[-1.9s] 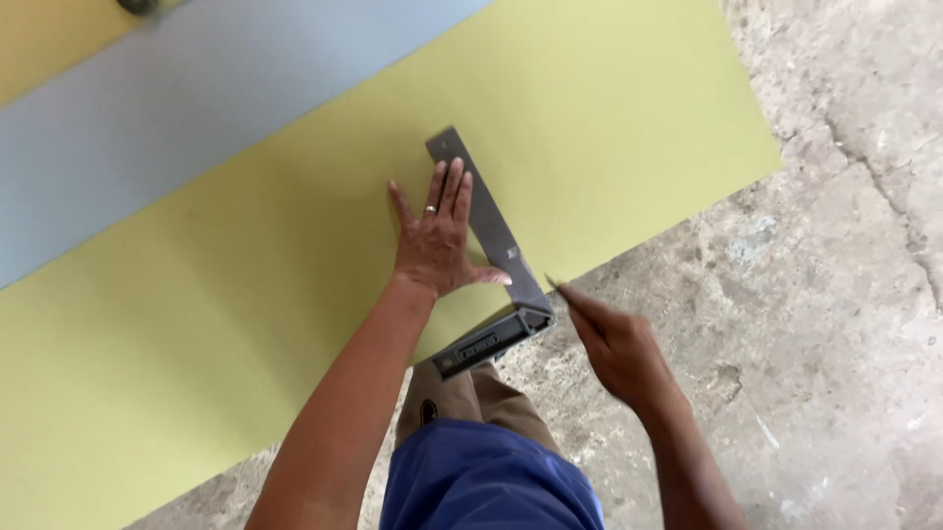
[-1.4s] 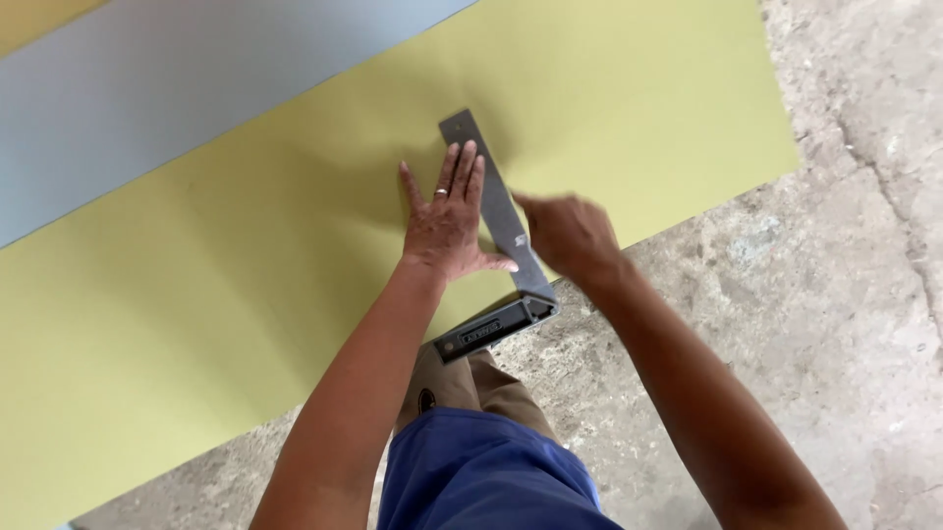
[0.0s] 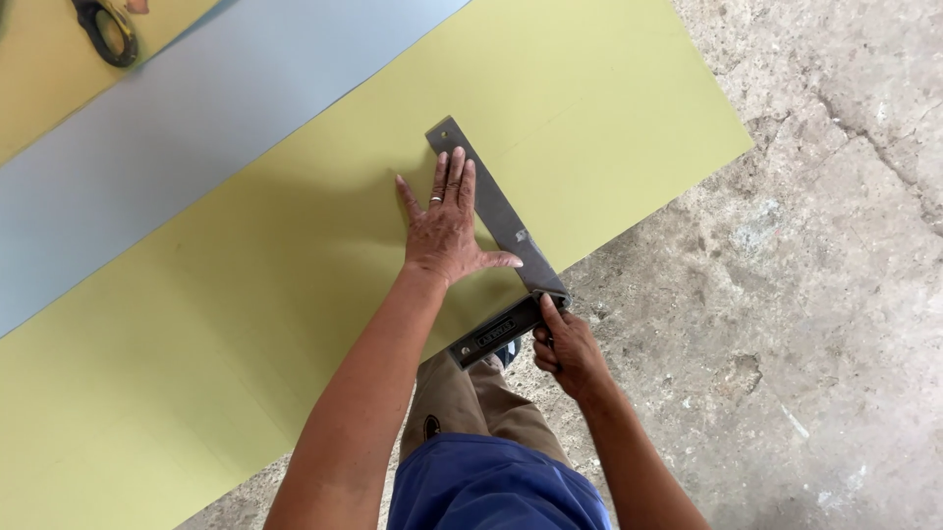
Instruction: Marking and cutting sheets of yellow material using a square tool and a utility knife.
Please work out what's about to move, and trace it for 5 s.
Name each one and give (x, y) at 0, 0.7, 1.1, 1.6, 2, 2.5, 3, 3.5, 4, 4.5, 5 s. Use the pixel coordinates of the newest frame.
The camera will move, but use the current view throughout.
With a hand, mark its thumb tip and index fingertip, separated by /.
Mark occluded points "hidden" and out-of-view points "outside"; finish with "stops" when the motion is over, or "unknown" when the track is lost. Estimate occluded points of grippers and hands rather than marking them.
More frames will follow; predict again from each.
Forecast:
metal try square with black handle: (514, 237) (514, 241) (514, 253) (545, 226) (578, 183) (602, 193) (544, 266) (536, 280) (545, 290) stops
slim dark utility knife: (554, 358) (498, 170) (587, 340) (585, 328) hidden hidden hidden hidden hidden hidden hidden
long wide yellow sheet: (339, 265) (339, 265) (339, 265) (276, 359) (268, 392) (274, 398) (276, 348) (371, 319) stops
left hand: (519, 276)/(467, 162) (513, 279)/(467, 165) (519, 282)/(465, 173) (451, 400)/(404, 337) (301, 478)/(327, 466) (315, 464)/(335, 454) (271, 450)/(280, 469) (515, 278)/(490, 252) (527, 256)/(505, 204) stops
right hand: (554, 297)/(549, 324) (515, 188)/(495, 174) (580, 351)/(564, 324) (581, 266)/(573, 286) (600, 217)/(592, 234) (568, 232)/(567, 244) (568, 313)/(546, 332) (565, 326)/(542, 349) (571, 335)/(541, 353) (569, 332)/(535, 365) (573, 334)/(563, 366)

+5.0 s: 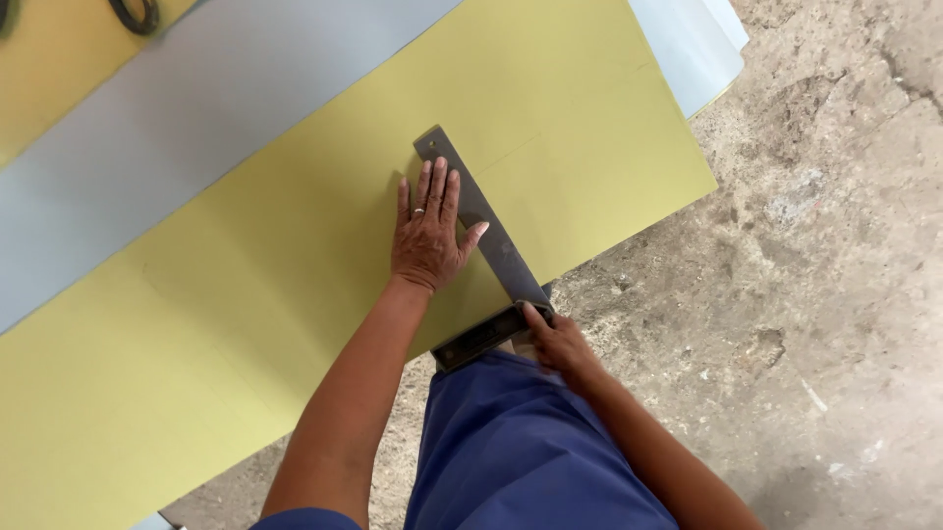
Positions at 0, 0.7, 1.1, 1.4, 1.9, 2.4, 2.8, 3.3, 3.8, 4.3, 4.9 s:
slim dark utility knife: hidden (480, 184) (591, 345) hidden hidden hidden (510, 205) (536, 261) hidden hidden (525, 211)
left hand: (482, 220)/(451, 167) (494, 274)/(443, 170) (499, 271)/(449, 167) (507, 276)/(456, 171) (507, 275)/(453, 173) (508, 275)/(456, 171) (503, 280)/(452, 173) (500, 274)/(451, 166) (507, 274)/(462, 161) (507, 270)/(460, 161) (513, 276)/(466, 163)
right hand: (535, 302)/(530, 335) (494, 198)/(480, 189) (603, 345)/(582, 336) (538, 300)/(535, 325) (548, 297)/(534, 321) (561, 303)/(553, 323) (516, 221)/(503, 195) (552, 268)/(531, 260) (534, 302)/(530, 326) (537, 299)/(530, 324) (526, 222)/(524, 209)

